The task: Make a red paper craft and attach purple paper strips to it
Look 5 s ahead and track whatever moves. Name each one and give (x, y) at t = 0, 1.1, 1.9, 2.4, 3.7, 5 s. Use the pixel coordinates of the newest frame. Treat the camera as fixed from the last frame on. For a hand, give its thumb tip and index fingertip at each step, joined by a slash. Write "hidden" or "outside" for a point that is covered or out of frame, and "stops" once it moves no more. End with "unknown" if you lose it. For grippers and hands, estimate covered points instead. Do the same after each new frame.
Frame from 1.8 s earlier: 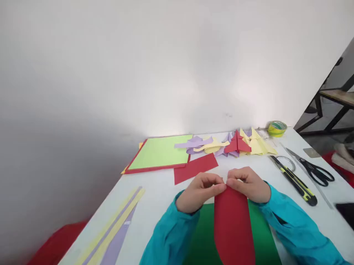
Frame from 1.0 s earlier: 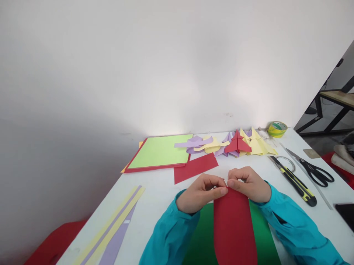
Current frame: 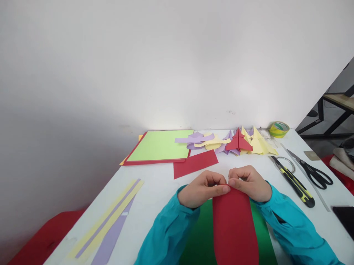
rolled red paper tube: (235, 225) (237, 222) (234, 224) (235, 224) (230, 223) (229, 219)
left hand: (232, 188)/(222, 197) (230, 187)/(231, 192) (233, 190)/(230, 195) (233, 190)/(233, 194) stops

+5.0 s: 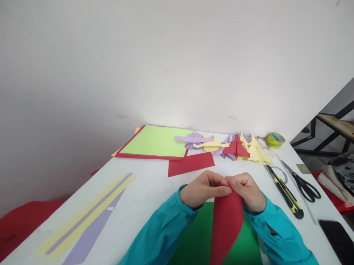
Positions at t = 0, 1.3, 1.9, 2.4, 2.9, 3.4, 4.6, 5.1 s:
rolled red paper tube: (227, 221) (229, 222) (230, 223) (229, 227) (230, 225) (231, 223) (233, 220) (225, 210)
left hand: (232, 190)/(232, 195) (230, 188)/(225, 194) (229, 188)/(224, 194) (232, 189)/(222, 195) (232, 186)/(224, 195) (231, 186)/(224, 195) (229, 184)/(225, 192) (228, 179)/(226, 179)
right hand: (231, 180)/(235, 197) (235, 177)/(237, 196) (233, 178)/(238, 195) (228, 186)/(234, 198) (230, 182)/(236, 196) (230, 182)/(240, 194) (235, 176)/(240, 191) (230, 180)/(234, 189)

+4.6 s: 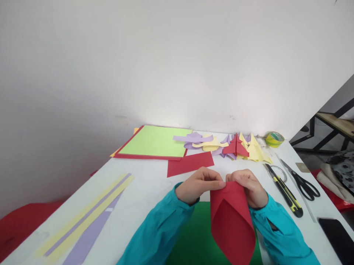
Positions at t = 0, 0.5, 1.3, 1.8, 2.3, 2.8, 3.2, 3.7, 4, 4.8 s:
rolled red paper tube: (232, 219) (225, 210) (229, 210) (227, 210) (228, 209) (228, 212) (227, 215) (228, 213) (229, 215) (230, 215)
left hand: (228, 184)/(225, 192) (227, 178)/(225, 179) (229, 179)/(220, 188) (228, 174)/(219, 187) (229, 174)/(220, 184) (229, 178)/(219, 186) (228, 179)/(219, 187) (229, 185)/(216, 190) (230, 189)/(219, 194) (230, 187)/(221, 193)
right hand: (234, 175)/(239, 190) (229, 179)/(233, 188) (227, 182)/(231, 189) (226, 181)/(231, 189) (230, 175)/(233, 184) (226, 178)/(231, 189) (229, 173)/(232, 188) (229, 177)/(235, 189) (231, 173)/(233, 192) (227, 181)/(232, 193)

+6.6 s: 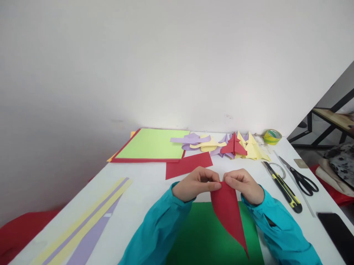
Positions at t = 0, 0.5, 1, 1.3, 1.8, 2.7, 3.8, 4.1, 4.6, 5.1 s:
rolled red paper tube: (228, 211) (234, 217) (231, 213) (233, 216) (230, 217) (236, 221) (227, 219) (226, 220) stops
left hand: (223, 186)/(218, 192) (226, 190)/(226, 193) (226, 190)/(220, 194) (226, 188)/(226, 192) (227, 187)/(223, 193) (226, 189)/(222, 196) (226, 183)/(217, 191) (226, 187)/(222, 193) (224, 184)/(221, 191) (226, 189)/(225, 193)

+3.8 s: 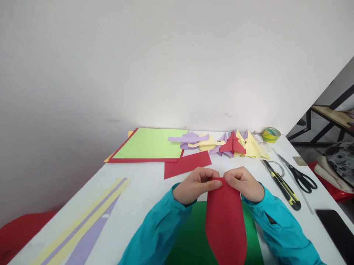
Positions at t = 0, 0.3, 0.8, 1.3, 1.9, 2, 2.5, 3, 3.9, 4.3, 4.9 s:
left hand: (224, 183)/(215, 190) (224, 186)/(220, 193) (222, 184)/(220, 191) (225, 188)/(223, 193) (223, 188)/(221, 195) (223, 189)/(220, 196) (224, 194)/(227, 196) (223, 189)/(228, 191) (223, 183)/(223, 192) (224, 186)/(223, 190) (224, 189)/(224, 189)
right hand: (223, 175)/(229, 190) (221, 179)/(226, 192) (223, 175)/(230, 191) (223, 178)/(223, 194) (223, 178)/(224, 193) (223, 179)/(225, 194) (220, 181)/(226, 196) (221, 178)/(226, 195) (224, 175)/(226, 191) (221, 177)/(226, 191) (222, 177)/(225, 194)

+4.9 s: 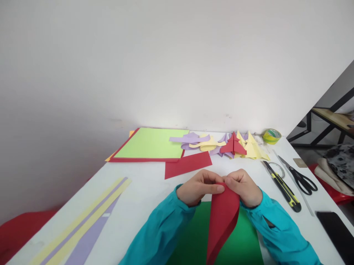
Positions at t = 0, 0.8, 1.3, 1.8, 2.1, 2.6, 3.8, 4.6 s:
left hand: (226, 189)/(226, 190) (222, 180)/(214, 189) (221, 173)/(212, 184) (222, 176)/(215, 187) (222, 177)/(215, 187) (223, 177)/(217, 189) (227, 185)/(222, 191) (227, 184)/(222, 191)
right hand: (224, 178)/(226, 195) (229, 172)/(232, 190) (227, 175)/(234, 189) (225, 177)/(233, 190) (226, 175)/(231, 190) (225, 176)/(231, 190) (221, 177)/(228, 192) (222, 175)/(228, 190)

